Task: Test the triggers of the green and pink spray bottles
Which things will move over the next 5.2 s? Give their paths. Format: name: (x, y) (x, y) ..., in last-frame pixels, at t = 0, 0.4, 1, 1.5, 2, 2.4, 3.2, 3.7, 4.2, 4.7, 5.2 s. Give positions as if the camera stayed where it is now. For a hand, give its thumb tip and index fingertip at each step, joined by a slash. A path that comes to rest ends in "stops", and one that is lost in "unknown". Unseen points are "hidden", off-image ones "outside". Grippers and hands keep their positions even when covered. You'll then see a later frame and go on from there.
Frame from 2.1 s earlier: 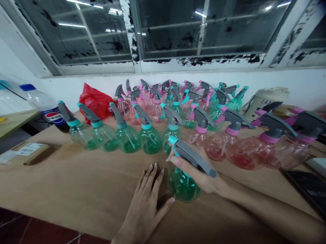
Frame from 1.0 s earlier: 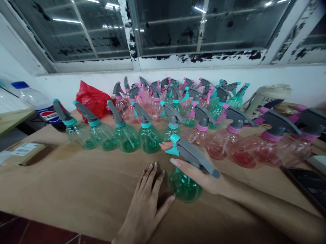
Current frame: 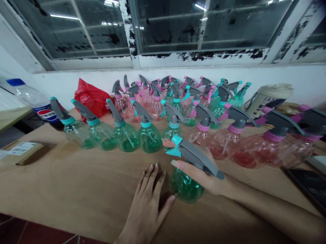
green spray bottle: (188, 174) (187, 173) (188, 173) (187, 172) (187, 172) (188, 173) (188, 172) (188, 172) (183, 175) (137, 190) (49, 220)
left hand: (170, 196)/(166, 174) (170, 197)/(165, 174) (170, 196)/(166, 174) (169, 196)/(166, 174) (169, 196)/(166, 174) (169, 196)/(166, 174) (169, 196)/(166, 174) (169, 196)/(166, 175) (171, 204)/(164, 172) (151, 221)/(127, 184) (87, 220)/(69, 195)
right hand: (174, 163)/(169, 164) (175, 163)/(167, 156) (175, 164)/(167, 152) (175, 162)/(169, 151) (175, 161)/(168, 153) (175, 164)/(171, 159) (175, 163)/(167, 151) (176, 159)/(174, 163) (171, 172)/(162, 151) (112, 190)/(109, 172) outside/(29, 183)

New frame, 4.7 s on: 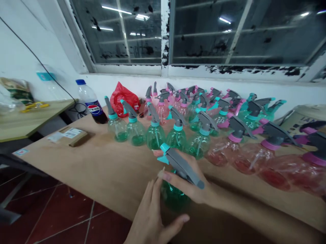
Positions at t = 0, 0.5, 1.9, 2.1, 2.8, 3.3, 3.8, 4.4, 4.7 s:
green spray bottle: (176, 180) (115, 188) (94, 126) (94, 125) (95, 120) stops
green spray bottle: (116, 124) (116, 124) (101, 140) (105, 152) (184, 186) (218, 198) (225, 195) (221, 186) (224, 188)
left hand: (179, 213)/(163, 174) (131, 197)/(118, 174) (95, 128)/(94, 124) (97, 130)/(87, 120) (194, 215)/(178, 168) (235, 237)/(208, 178) (197, 220)/(190, 181) (197, 220)/(189, 180) (196, 218)/(192, 182)
right hand: (163, 174)/(158, 159) (92, 203)/(100, 158) (86, 120)/(97, 120) (89, 130)/(101, 131) (189, 191)/(189, 164) (221, 194)/(217, 166) (220, 182)/(212, 168) (217, 172)/(209, 161) (218, 175)/(216, 169)

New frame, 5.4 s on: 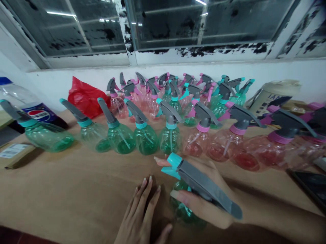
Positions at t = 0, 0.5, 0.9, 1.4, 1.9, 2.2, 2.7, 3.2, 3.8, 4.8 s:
green spray bottle: hidden hidden hidden hidden hidden (189, 201) (184, 194) (186, 192) (182, 194) (183, 196)
left hand: (163, 218)/(160, 189) (162, 218)/(160, 189) (162, 219)/(159, 190) (163, 218)/(160, 189) (164, 205)/(162, 178) (164, 201)/(163, 177) stops
right hand: (174, 202)/(166, 179) (176, 200)/(166, 179) (177, 192)/(170, 191) (174, 195)/(160, 172) (175, 189)/(168, 180) (178, 183)/(166, 172) (177, 185)/(177, 182) (178, 185)/(174, 178) (179, 186)/(167, 168) (178, 188)/(166, 166)

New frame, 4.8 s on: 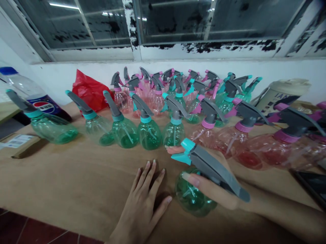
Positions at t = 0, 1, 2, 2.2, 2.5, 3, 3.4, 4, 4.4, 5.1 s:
green spray bottle: (197, 182) (194, 189) (43, 169) (61, 146) (71, 134) (67, 130) (70, 125) stops
green spray bottle: (96, 124) (96, 124) (96, 124) (96, 124) (97, 128) (82, 149) (84, 190) (160, 189) (179, 189) (180, 189)
left hand: (165, 195)/(165, 171) (170, 215)/(164, 176) (54, 183)/(42, 166) (64, 157)/(51, 146) (76, 143)/(63, 133) (72, 138)/(58, 127) (47, 192)/(69, 170) (165, 223)/(155, 177) (186, 227)/(175, 180) (188, 228)/(170, 181)
right hand: (184, 180)/(172, 158) (180, 189)/(167, 163) (2, 150)/(38, 131) (42, 106)/(70, 99) (69, 110)/(88, 111) (40, 132)/(64, 132) (31, 170)/(68, 169) (156, 242)/(147, 145) (161, 213)/(152, 166) (163, 194)/(155, 173)

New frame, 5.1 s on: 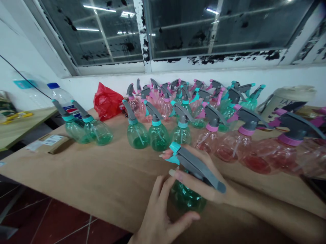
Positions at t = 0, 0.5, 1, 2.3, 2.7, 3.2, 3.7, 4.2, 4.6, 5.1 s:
left hand: (195, 218)/(178, 175) (199, 222)/(178, 174) (197, 221)/(179, 175) (198, 223)/(180, 176) (199, 223)/(181, 178) (198, 220)/(180, 176) (198, 222)/(180, 177) (199, 221)/(182, 178) (200, 222)/(182, 177) (164, 183)/(163, 164)
right hand: (174, 179)/(167, 162) (174, 175)/(174, 172) (174, 181)/(172, 166) (176, 175)/(174, 173) (177, 179)/(176, 171) (178, 177)/(177, 173) (177, 175)/(175, 172) (178, 177)/(175, 168) (176, 178)/(180, 175) (177, 181)/(170, 163)

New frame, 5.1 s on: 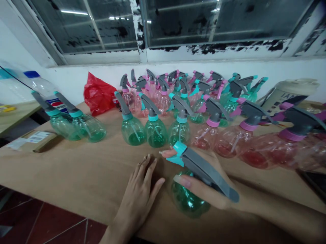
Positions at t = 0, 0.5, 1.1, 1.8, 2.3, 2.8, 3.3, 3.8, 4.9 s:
green spray bottle: (192, 184) (190, 186) (188, 185) (189, 186) (187, 186) (188, 189) (169, 196) (124, 187) hidden
left hand: (161, 182)/(160, 161) (163, 183)/(159, 165) (161, 181)/(158, 164) (161, 182)/(158, 164) (161, 182)/(158, 164) (161, 181)/(158, 164) (156, 190)/(159, 173) (133, 212)/(121, 176) unknown
right hand: (176, 184)/(169, 164) (174, 182)/(174, 178) (176, 184)/(165, 158) (175, 186)/(166, 163) (176, 183)/(167, 165) (175, 184)/(163, 159) (158, 185)/(147, 161) (88, 182)/(92, 158) (94, 119)/(98, 112)

